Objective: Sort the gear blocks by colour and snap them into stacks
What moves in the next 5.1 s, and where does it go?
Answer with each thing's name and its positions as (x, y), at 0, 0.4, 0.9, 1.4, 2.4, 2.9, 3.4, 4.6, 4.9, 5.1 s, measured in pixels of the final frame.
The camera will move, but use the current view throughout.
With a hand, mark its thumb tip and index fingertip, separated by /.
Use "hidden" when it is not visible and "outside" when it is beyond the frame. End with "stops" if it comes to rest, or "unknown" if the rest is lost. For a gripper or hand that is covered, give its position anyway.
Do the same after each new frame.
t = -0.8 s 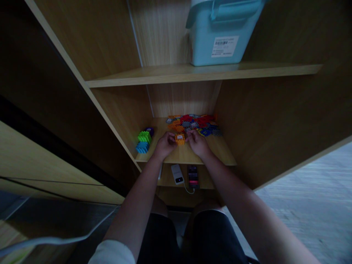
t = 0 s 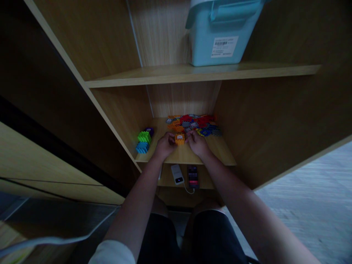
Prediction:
left hand: (175, 145)/(174, 138) (175, 145)/(174, 137) (175, 144)/(174, 137) (174, 145)/(174, 137) (174, 144)/(173, 137) (174, 144)/(174, 137) (174, 143)/(173, 136) (170, 134)/(170, 132) (171, 133)/(170, 132) (171, 133)/(169, 129)

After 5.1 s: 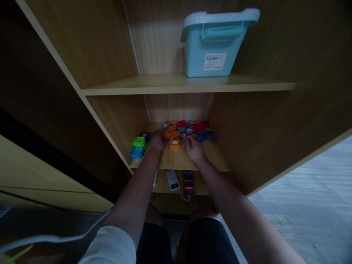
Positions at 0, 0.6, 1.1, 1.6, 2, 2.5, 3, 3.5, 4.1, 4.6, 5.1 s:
orange gear block: (167, 135) (166, 134) (173, 144) stops
left hand: (167, 139)/(165, 135) (161, 134)/(160, 131) (171, 141)/(170, 139) (167, 138)/(169, 136) (171, 142)/(171, 137) (172, 142)/(172, 140) (174, 143)/(176, 142) (169, 144)/(171, 136) (174, 148)/(173, 138) stops
right hand: (186, 138)/(184, 140) (183, 140)/(182, 140) (174, 150)/(174, 144) (177, 145)/(180, 140) (178, 145)/(179, 140) (180, 143)/(178, 140) (179, 143)/(179, 140) (178, 144)/(180, 141) stops

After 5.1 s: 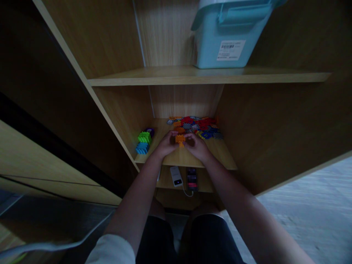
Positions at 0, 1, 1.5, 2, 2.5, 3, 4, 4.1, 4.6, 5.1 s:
orange gear block: hidden (179, 130) (179, 130) (176, 130) (170, 124) (182, 129) (186, 133) (186, 133) (185, 136) (183, 135)
left hand: (180, 144)/(178, 134) (171, 137)/(176, 132) (174, 134)/(176, 131) (173, 134)/(175, 133) (166, 129)/(167, 127) (180, 137)/(182, 136) (183, 141)/(184, 136) (182, 142)/(184, 136) (181, 138)/(182, 136) (180, 138)/(182, 136)
right hand: (184, 142)/(184, 138) (189, 136)/(187, 136) (189, 136)/(188, 137) (189, 136)/(188, 137) (189, 136)/(188, 137) (185, 141)/(182, 134) (188, 139)/(185, 136) stops

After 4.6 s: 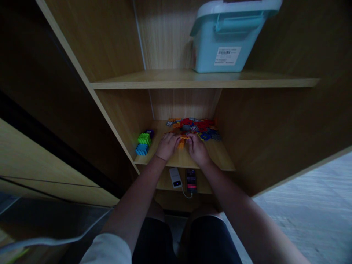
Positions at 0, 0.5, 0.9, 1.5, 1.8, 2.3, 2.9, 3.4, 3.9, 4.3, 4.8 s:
left hand: (180, 140)/(181, 137) (179, 140)/(181, 138) (178, 141)/(179, 133) (178, 142)/(177, 136) (178, 142)/(176, 136) (178, 145)/(176, 135) (178, 144)/(176, 134) (174, 139)/(173, 134) (172, 142)/(175, 134) (170, 140)/(170, 140) unknown
right hand: (189, 139)/(185, 137) (187, 140)/(184, 137) (185, 140)/(185, 136) (184, 142)/(184, 138) (183, 142)/(183, 138) (184, 142)/(184, 137) (183, 143)/(183, 138) (183, 143)/(183, 138) (186, 139)/(186, 136) stops

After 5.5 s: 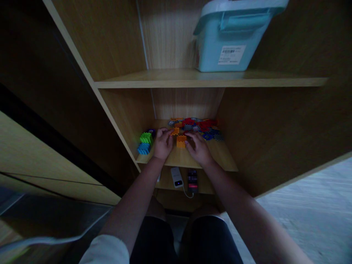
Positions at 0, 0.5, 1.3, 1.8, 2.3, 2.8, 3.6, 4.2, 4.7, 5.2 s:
orange gear block: (175, 131) (184, 139) (184, 139) (184, 138) (185, 139) (185, 139) (182, 137) stops
left hand: (170, 136)/(173, 130) (179, 142)/(182, 138) (181, 142)/(182, 139) (181, 142)/(182, 140) (181, 142)/(182, 140) (181, 142)/(183, 141) (179, 143)/(181, 134) (179, 145)/(178, 133) stops

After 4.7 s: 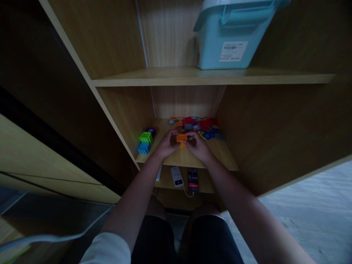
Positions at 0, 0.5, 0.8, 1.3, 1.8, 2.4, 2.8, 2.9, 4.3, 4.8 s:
orange gear block: (178, 124) (178, 124) (178, 124) (178, 124) (179, 123) (181, 129) (184, 134) (184, 134) (181, 136) (181, 137)
left hand: (179, 143)/(177, 132) (179, 143)/(178, 132) (178, 143)/(177, 133) (170, 138)/(174, 131) (179, 135)/(182, 127) (173, 134)/(178, 132) (177, 140)/(183, 139) (177, 140)/(183, 139) (181, 143)/(177, 131) (181, 143)/(178, 131)
right hand: (185, 142)/(186, 136) (184, 142)/(186, 136) (184, 141)/(186, 135) (193, 134)/(191, 134) (194, 133)/(191, 134) (191, 135)/(190, 133) (187, 139)/(187, 135) (187, 139)/(187, 136) (185, 140)/(187, 134) (184, 141)/(187, 135)

